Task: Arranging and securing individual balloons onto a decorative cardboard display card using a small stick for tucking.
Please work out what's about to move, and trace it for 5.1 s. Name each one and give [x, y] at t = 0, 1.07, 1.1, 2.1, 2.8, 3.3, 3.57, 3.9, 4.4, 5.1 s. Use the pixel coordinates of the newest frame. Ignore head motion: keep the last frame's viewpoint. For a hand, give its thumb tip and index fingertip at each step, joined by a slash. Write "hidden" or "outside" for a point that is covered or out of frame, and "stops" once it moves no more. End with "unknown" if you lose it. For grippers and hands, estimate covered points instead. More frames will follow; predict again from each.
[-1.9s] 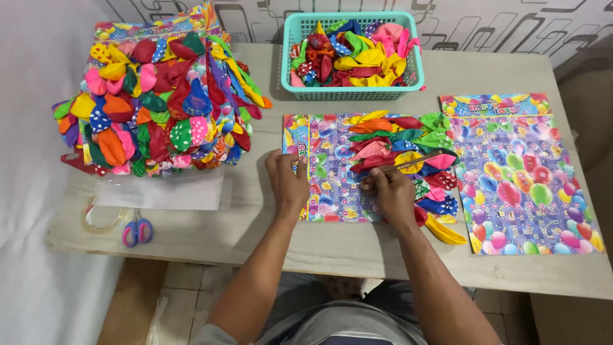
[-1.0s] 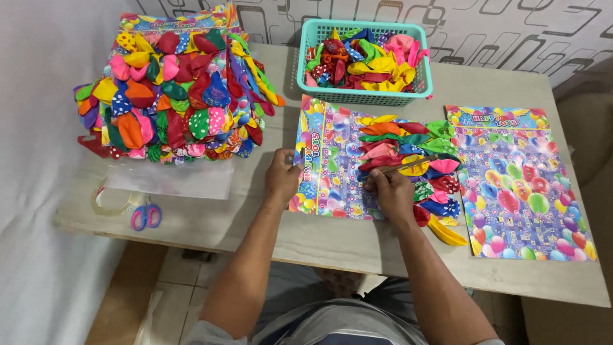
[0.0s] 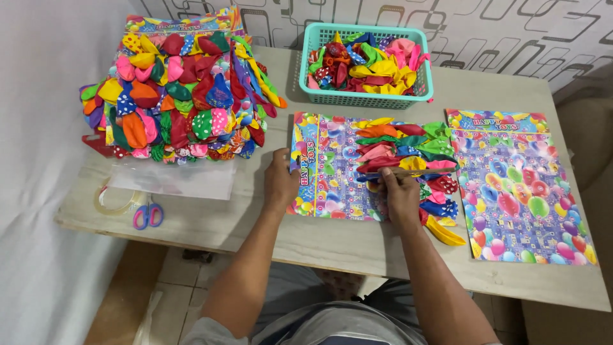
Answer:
thin wooden stick: [412, 172] [443, 151] [448, 151] [436, 150] [434, 147] [385, 159] [397, 158] [415, 155] [422, 151] [426, 151]
partly filled balloon display card: [370, 168] [372, 155] stops
dark blue balloon: [368, 177] [380, 159] stops
yellow balloon: hidden hidden hidden [379, 79] [348, 165] [355, 166] [361, 164] [375, 162] [377, 160] [380, 163]
left hand: [298, 170]/[289, 152] [365, 204]/[367, 171] [364, 204]/[366, 172] [396, 103]/[385, 99] [344, 151]/[348, 142] [346, 151]/[352, 143] [342, 150]/[346, 139] [347, 155]/[348, 153] [348, 154]/[351, 149] [350, 163]/[353, 157]
right hand: [386, 170]/[382, 174] [413, 145]/[406, 150] [417, 144]/[409, 148] [410, 147]/[402, 150] [411, 144]/[406, 156] [359, 171]/[359, 178] [376, 168]/[374, 175] [396, 160]/[389, 166] [399, 158]/[394, 164] [404, 159]/[397, 166]

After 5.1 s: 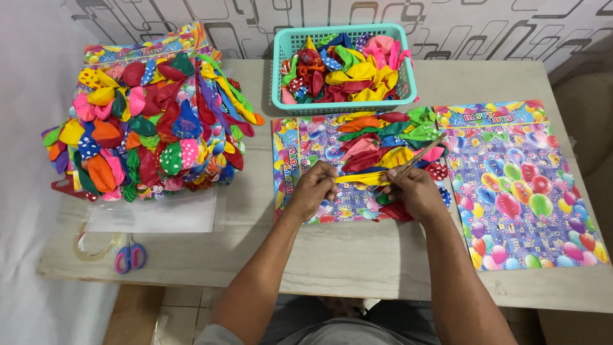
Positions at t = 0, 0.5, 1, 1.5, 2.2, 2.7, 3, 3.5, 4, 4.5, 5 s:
thin wooden stick: [413, 161] [412, 163] [411, 162] [425, 158] [400, 162] [396, 164] [401, 167] [391, 168] [380, 170] [378, 172] [395, 170]
yellow balloon: [365, 178] [366, 177] [366, 176] [371, 174] [359, 180] [358, 184] [361, 183] [358, 183] [351, 185] [351, 184] [355, 182]
left hand: [334, 181]/[336, 175] [334, 175]/[336, 172] [332, 175]/[337, 171] [339, 180]/[343, 177] [348, 181]/[352, 177] [351, 187]/[356, 181] [337, 179]/[341, 174] [280, 166]/[271, 164] [285, 182]/[278, 168] [289, 178]/[280, 163] [285, 182]/[276, 169]
right hand: [390, 171]/[384, 179] [389, 171]/[385, 180] [386, 171]/[385, 182] [389, 162]/[385, 175] [370, 164]/[365, 172] [369, 166]/[368, 176] [375, 167]/[371, 178] [365, 172]/[364, 183] [352, 177]/[352, 183] [349, 180]/[350, 185] [368, 171]/[364, 186]

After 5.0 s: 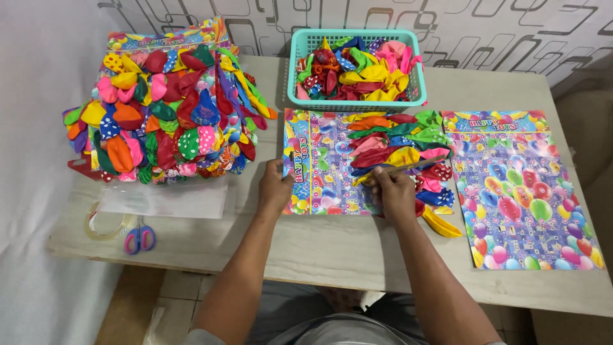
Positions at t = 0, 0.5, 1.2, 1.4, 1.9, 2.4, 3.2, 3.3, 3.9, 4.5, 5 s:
thin wooden stick: [404, 168] [414, 160] [421, 165] [419, 165] [421, 165] [424, 164] [409, 164] [407, 166] [413, 172] stops
blue polka-dot balloon: hidden hidden hidden hidden [316, 83] [329, 137] [367, 169] [369, 168] [374, 166] stops
left hand: [296, 176]/[287, 163] [327, 187]/[324, 171] [329, 126]/[316, 118] [326, 103]/[316, 105] [322, 91]/[317, 90] [317, 132]/[320, 127] [355, 176]/[359, 169] [358, 185]/[359, 173] [345, 171]/[348, 168] [344, 168]/[348, 164] [346, 171]/[352, 168]
right hand: [378, 167]/[373, 182] [388, 155]/[381, 169] [399, 164]/[391, 167] [395, 164]/[388, 168] [400, 165]/[390, 166] [402, 163]/[393, 166] [382, 167]/[373, 170] [384, 167]/[374, 169] [393, 168]/[383, 172] [390, 171]/[389, 184] [391, 168]/[393, 181]

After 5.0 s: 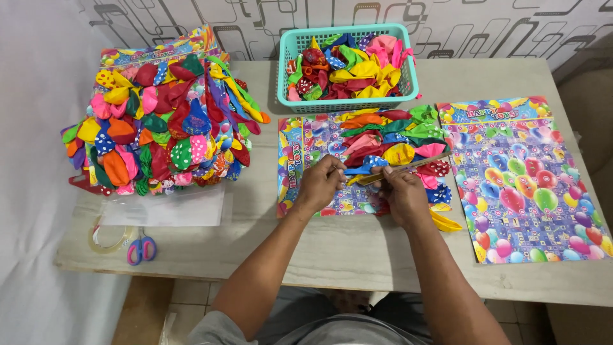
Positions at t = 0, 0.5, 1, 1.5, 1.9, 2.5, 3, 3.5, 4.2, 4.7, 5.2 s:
thin wooden stick: [406, 169] [425, 164] [403, 170] [402, 167] [424, 165] [394, 169] [390, 171] [382, 175] [398, 172] [418, 155] [416, 159]
blue polka-dot balloon: [367, 167] [365, 164] [364, 165] [366, 166] [370, 165] hidden hidden hidden [359, 190] [369, 191] [369, 191]
left hand: [339, 172]/[344, 169] [343, 174]/[348, 167] [345, 178]/[349, 164] [348, 181]/[349, 163] [310, 163]/[308, 162] [284, 157]/[284, 162] [292, 169]/[278, 164] [291, 167]/[285, 158] [299, 178]/[287, 163] [311, 190]/[305, 175] [311, 118]/[294, 103]
right hand: [384, 166]/[386, 179] [398, 160]/[389, 164] [375, 169]/[366, 167] [374, 170]/[366, 175] [400, 164]/[389, 171] [367, 177]/[362, 186] [364, 178]/[360, 190] [353, 184]/[353, 199] [375, 176]/[369, 186] [394, 153]/[384, 157] [395, 159]/[384, 162]

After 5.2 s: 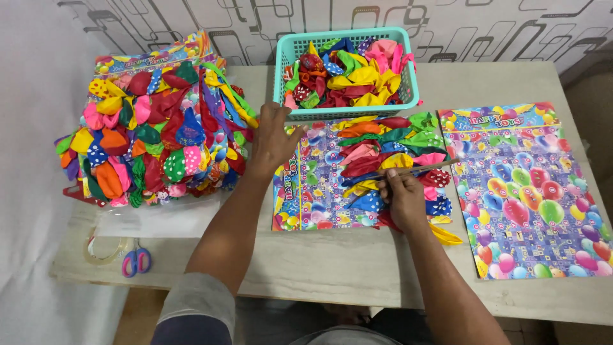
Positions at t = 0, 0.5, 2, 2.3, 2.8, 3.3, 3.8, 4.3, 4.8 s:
thin wooden stick: [415, 170] [415, 174] [416, 172] [417, 172] [374, 177] [385, 173] [406, 175] [411, 174] [413, 177]
light green balloon: [309, 101] [309, 101] [304, 98] [307, 130] [335, 184] [346, 175] [362, 180] stops
left hand: [306, 127]/[290, 111] [314, 123]/[298, 111] [310, 105]/[307, 99] [296, 127]/[288, 117] [329, 175]/[340, 168] [338, 196]/[345, 165] [329, 177]/[329, 176] [337, 185]/[338, 177] [348, 190]/[349, 186]
right hand: [393, 170]/[382, 172] [392, 173]/[381, 176] [393, 170]/[383, 172] [396, 170]/[383, 172] [350, 186]/[349, 200] [377, 174]/[363, 183] [399, 177]/[385, 183] [398, 173]/[388, 179] [383, 177]/[373, 180]

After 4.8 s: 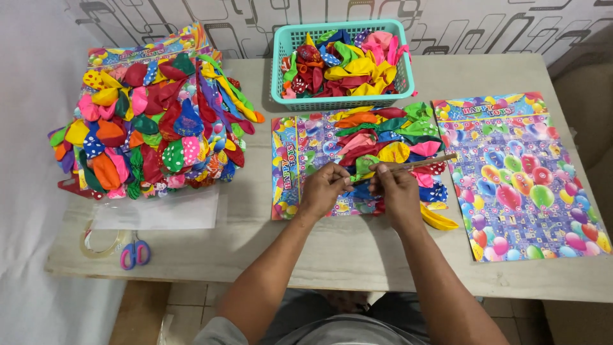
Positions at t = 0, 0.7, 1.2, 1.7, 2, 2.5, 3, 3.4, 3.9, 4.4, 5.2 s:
thin wooden stick: [412, 165] [396, 171] [437, 167] [386, 180] [385, 180] [389, 181] [401, 169] [400, 147] [405, 152] [406, 154] [411, 151]
light green balloon: [365, 168] [362, 168] [389, 181] [370, 182] [369, 181] [365, 183] [362, 195] stops
left hand: [348, 180]/[349, 176] [347, 188]/[347, 166] [339, 216]/[342, 180] [339, 213]/[340, 188] [338, 208]/[334, 199] [338, 209]/[332, 198] [343, 218]/[339, 208] [334, 189]/[327, 164] [338, 194]/[334, 166] [339, 194]/[335, 166] [327, 116]/[318, 108]
right hand: [382, 165]/[372, 168] [363, 177]/[359, 179] [402, 166]/[393, 172] [352, 190]/[352, 202] [348, 191]/[351, 203] [360, 187]/[359, 199] [365, 177]/[367, 190] [367, 149]/[362, 168] [380, 151]/[372, 166] [382, 154]/[373, 167] [388, 149]/[377, 158]

